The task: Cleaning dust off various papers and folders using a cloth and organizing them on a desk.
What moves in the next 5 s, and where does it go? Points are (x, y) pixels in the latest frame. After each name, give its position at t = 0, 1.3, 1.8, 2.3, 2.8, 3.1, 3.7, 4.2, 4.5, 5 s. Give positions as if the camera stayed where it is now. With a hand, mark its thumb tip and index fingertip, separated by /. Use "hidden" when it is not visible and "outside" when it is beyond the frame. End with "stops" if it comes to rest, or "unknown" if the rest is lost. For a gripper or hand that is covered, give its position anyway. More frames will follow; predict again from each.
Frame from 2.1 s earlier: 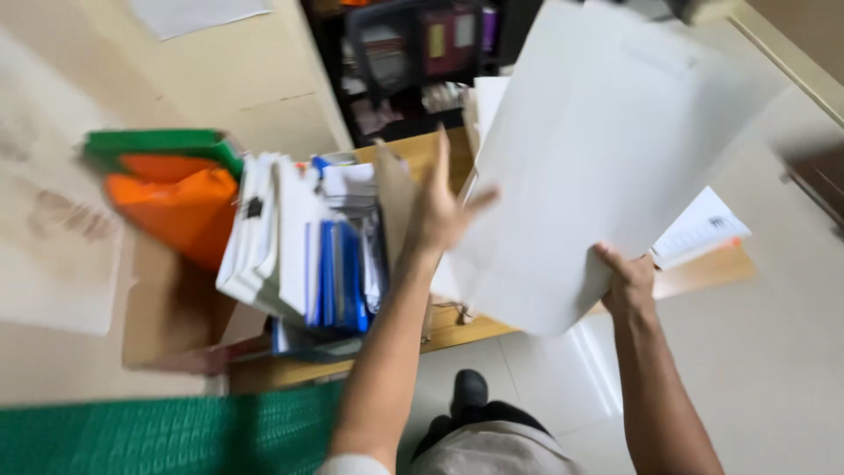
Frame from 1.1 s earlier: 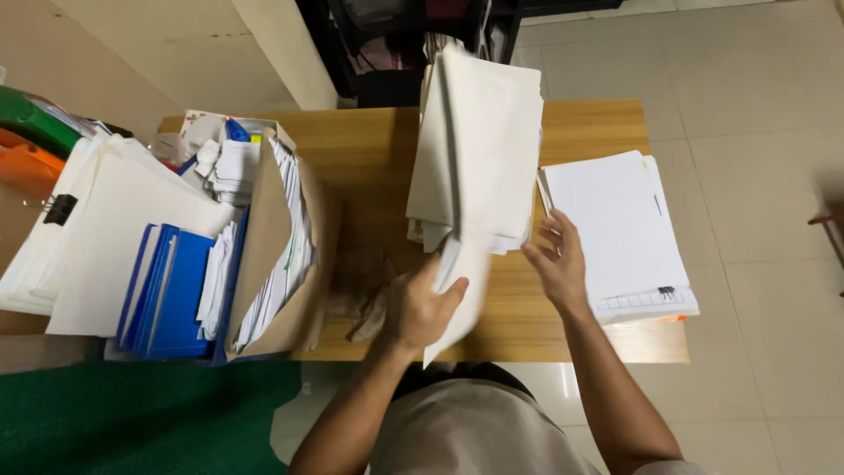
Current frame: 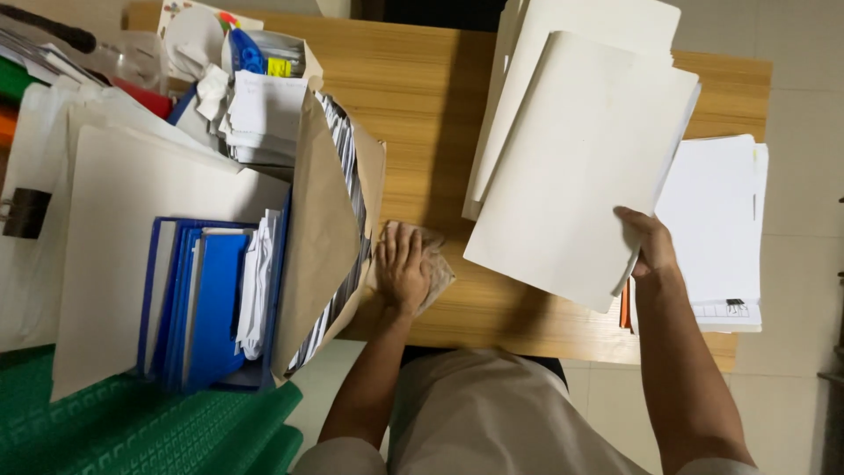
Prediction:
cream paper folder: (583, 169) (552, 186) (537, 191) (532, 198) (540, 203) (538, 202) (550, 199) (557, 203) (556, 198) (541, 186)
beige dust cloth: (414, 267) (525, 120) (519, 85) (527, 77) (547, 82) (535, 125) (583, 108) (585, 110) (627, 152) (606, 169)
left hand: (425, 253)/(411, 229) (551, 131)/(532, 89) (547, 94)/(528, 53) (561, 98)/(553, 54) (587, 100)/(579, 59) (571, 146)/(570, 103) (609, 123)/(600, 82) (615, 118)/(602, 82) (651, 177)/(658, 141) (634, 194)/(642, 157)
right hand: (620, 211)/(615, 201) (583, 229)/(579, 209) (579, 230)/(584, 214) (571, 229)/(561, 229) (579, 228)/(581, 219) (581, 230)/(590, 211) (588, 229)/(574, 226) (595, 231)/(585, 219) (598, 230)/(580, 230) (588, 224)/(566, 221)

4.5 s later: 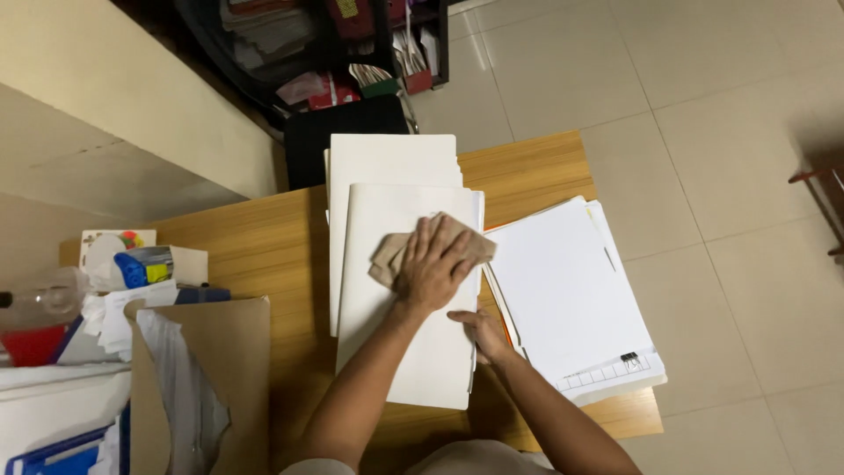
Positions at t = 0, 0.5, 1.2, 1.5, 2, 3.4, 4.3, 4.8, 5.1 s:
cream paper folder: (409, 297) (407, 284) (431, 269) (425, 265) (415, 271) (308, 370) (387, 305) (372, 310) (374, 327)
beige dust cloth: (429, 251) (416, 270) (360, 266) (415, 330) (399, 335) (187, 443) (316, 270) (319, 274) (375, 247)
left hand: (470, 259)/(468, 226) (458, 279)/(459, 243) (412, 265)/(401, 234) (462, 348)/(464, 313) (456, 335)/(448, 301) (249, 432)/(238, 391) (354, 260)/(348, 237) (359, 267)/(346, 241) (415, 243)/(402, 214)
right hand: (452, 315)/(446, 317) (455, 307)/(444, 306) (477, 287)/(471, 278) (500, 267)/(469, 271) (461, 287)/(452, 291) (407, 374)/(408, 316) (426, 347)/(437, 321) (409, 349)/(431, 334) (448, 318)/(428, 326)

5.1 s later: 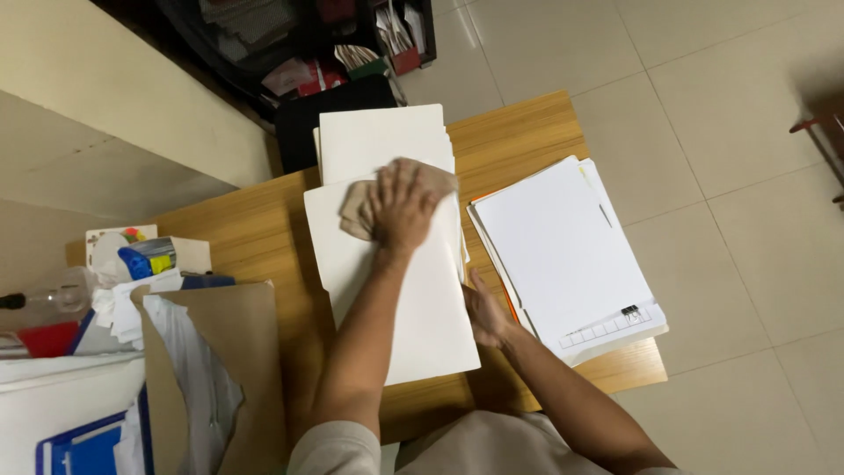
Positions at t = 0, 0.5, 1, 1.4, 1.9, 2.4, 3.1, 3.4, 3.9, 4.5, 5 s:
cream paper folder: (398, 280) (406, 283) (405, 289) (405, 278) (408, 277) (405, 275) (400, 298) (358, 304) (180, 332) (423, 267) (431, 212)
beige dust cloth: (396, 198) (393, 214) (386, 221) (367, 268) (371, 288) (421, 296) (357, 361) (330, 396) stops
left hand: (435, 194)/(419, 166) (427, 208)/(409, 180) (427, 211)/(408, 184) (417, 252)/(393, 226) (417, 278)/(397, 248) (474, 313)/(487, 286) (375, 361)/(367, 342) (374, 346)/(352, 325) (316, 391)/(258, 368) (369, 291)/(344, 250) (386, 234)/(354, 215)
right hand: (473, 266)/(451, 278) (448, 275)/(445, 234) (442, 245)/(449, 223) (444, 229)/(453, 198) (449, 238)/(454, 209) (502, 319)/(486, 323) (460, 349)/(468, 328) (440, 360)/(443, 341) (354, 427)/(335, 382) (494, 281)/(497, 257) (471, 255)/(493, 212)

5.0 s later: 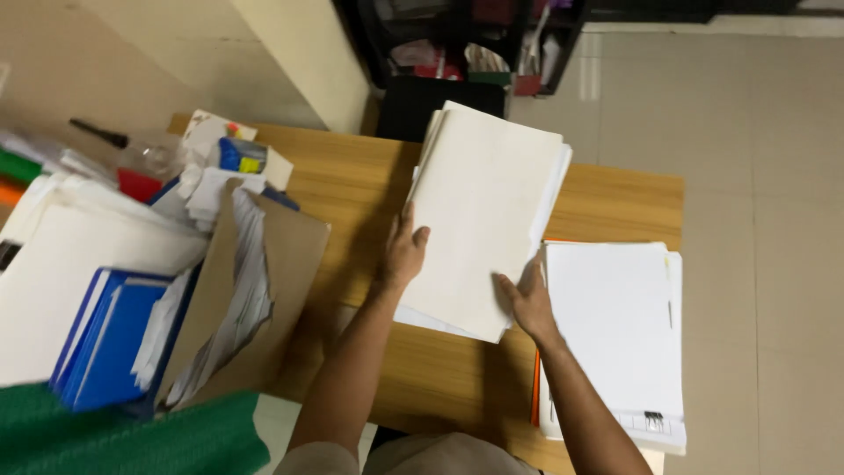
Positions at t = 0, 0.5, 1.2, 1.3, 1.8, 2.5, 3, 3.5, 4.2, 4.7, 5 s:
cream paper folder: (481, 222) (470, 210) (387, 227) stops
orange folder with documents: (9, 193) (9, 193) (9, 193) (9, 193) (9, 193) (94, 219) (85, 228) (95, 233) outside (18, 330) (101, 413)
left hand: (429, 228)/(409, 199) (427, 216)/(409, 196) (250, 463)/(269, 444) outside/(172, 454) (20, 334)/(26, 317) (126, 224)/(89, 182) (112, 246)/(103, 226) (109, 250)/(123, 236) outside unknown
right hand: (498, 278)/(533, 249) (500, 256)/(519, 229) (390, 353)/(386, 341) (356, 361)/(351, 349) (297, 369)/(287, 362) (247, 428)/(240, 417) (154, 413)/(148, 411) (166, 420)/(159, 411) (130, 405)/(125, 392) (111, 318)/(88, 297) (278, 335)/(245, 300)

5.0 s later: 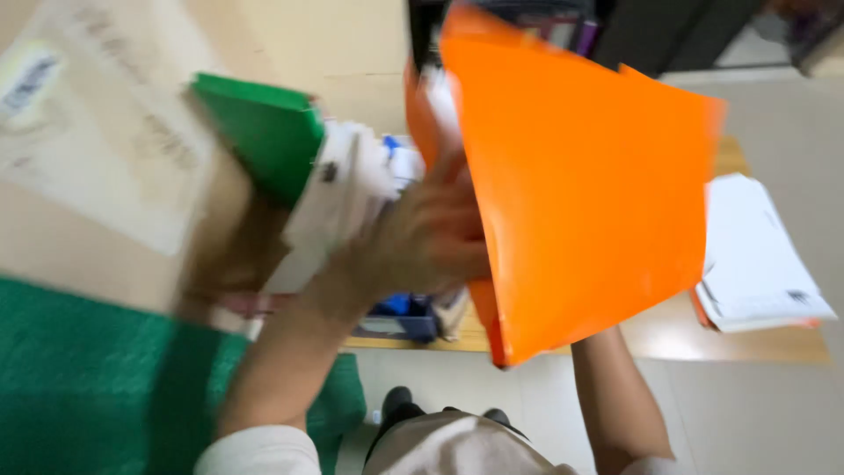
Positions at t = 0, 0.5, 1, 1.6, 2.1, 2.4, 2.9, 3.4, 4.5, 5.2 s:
orange folder with documents: (580, 198) (651, 267) (656, 254) (619, 242) (614, 202) (606, 195) (566, 205) (558, 209) (558, 204) (617, 170)
left hand: (502, 242)/(531, 239) (538, 254)/(553, 235) (577, 224)/(573, 215) (612, 208)/(578, 178) (659, 232)/(634, 174) (607, 206)/(607, 162) (572, 203)/(547, 178) (574, 222)/(535, 209) (569, 210)/(557, 203) (569, 204)/(570, 193)
right hand: (608, 190)/(546, 183) (705, 313)/(658, 287) (707, 291)/(677, 274) (665, 279)/(647, 272) (661, 237)/(641, 228) (641, 228)/(629, 220) (639, 243)/(627, 247) (644, 238)/(629, 241) (663, 224)/(632, 236) (742, 90)/(716, 74)

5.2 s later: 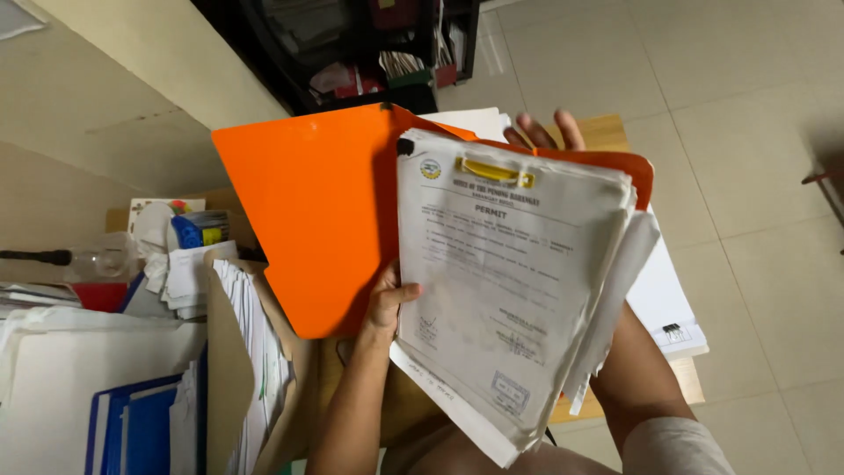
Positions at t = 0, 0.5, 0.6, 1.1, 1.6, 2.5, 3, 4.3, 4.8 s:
orange folder with documents: (455, 257) (465, 263) (466, 265) (451, 268) (444, 275) (444, 267) (447, 275) (456, 354) (452, 342)
left hand: (419, 288)/(425, 261) (435, 286)/(439, 263) (437, 287)/(443, 264) (424, 285)/(425, 261) (424, 291)/(422, 270) (437, 283)/(432, 265) (448, 244)/(419, 213) (566, 450)/(514, 383) (483, 377)/(493, 371)
right hand: (582, 162)/(557, 119) (535, 190)/(511, 156) (546, 192)/(519, 161) (593, 186)/(552, 170) (548, 205)/(536, 198) (565, 276)/(551, 276) (537, 318)/(536, 292) (552, 396)/(547, 374) (549, 400)/(546, 364)

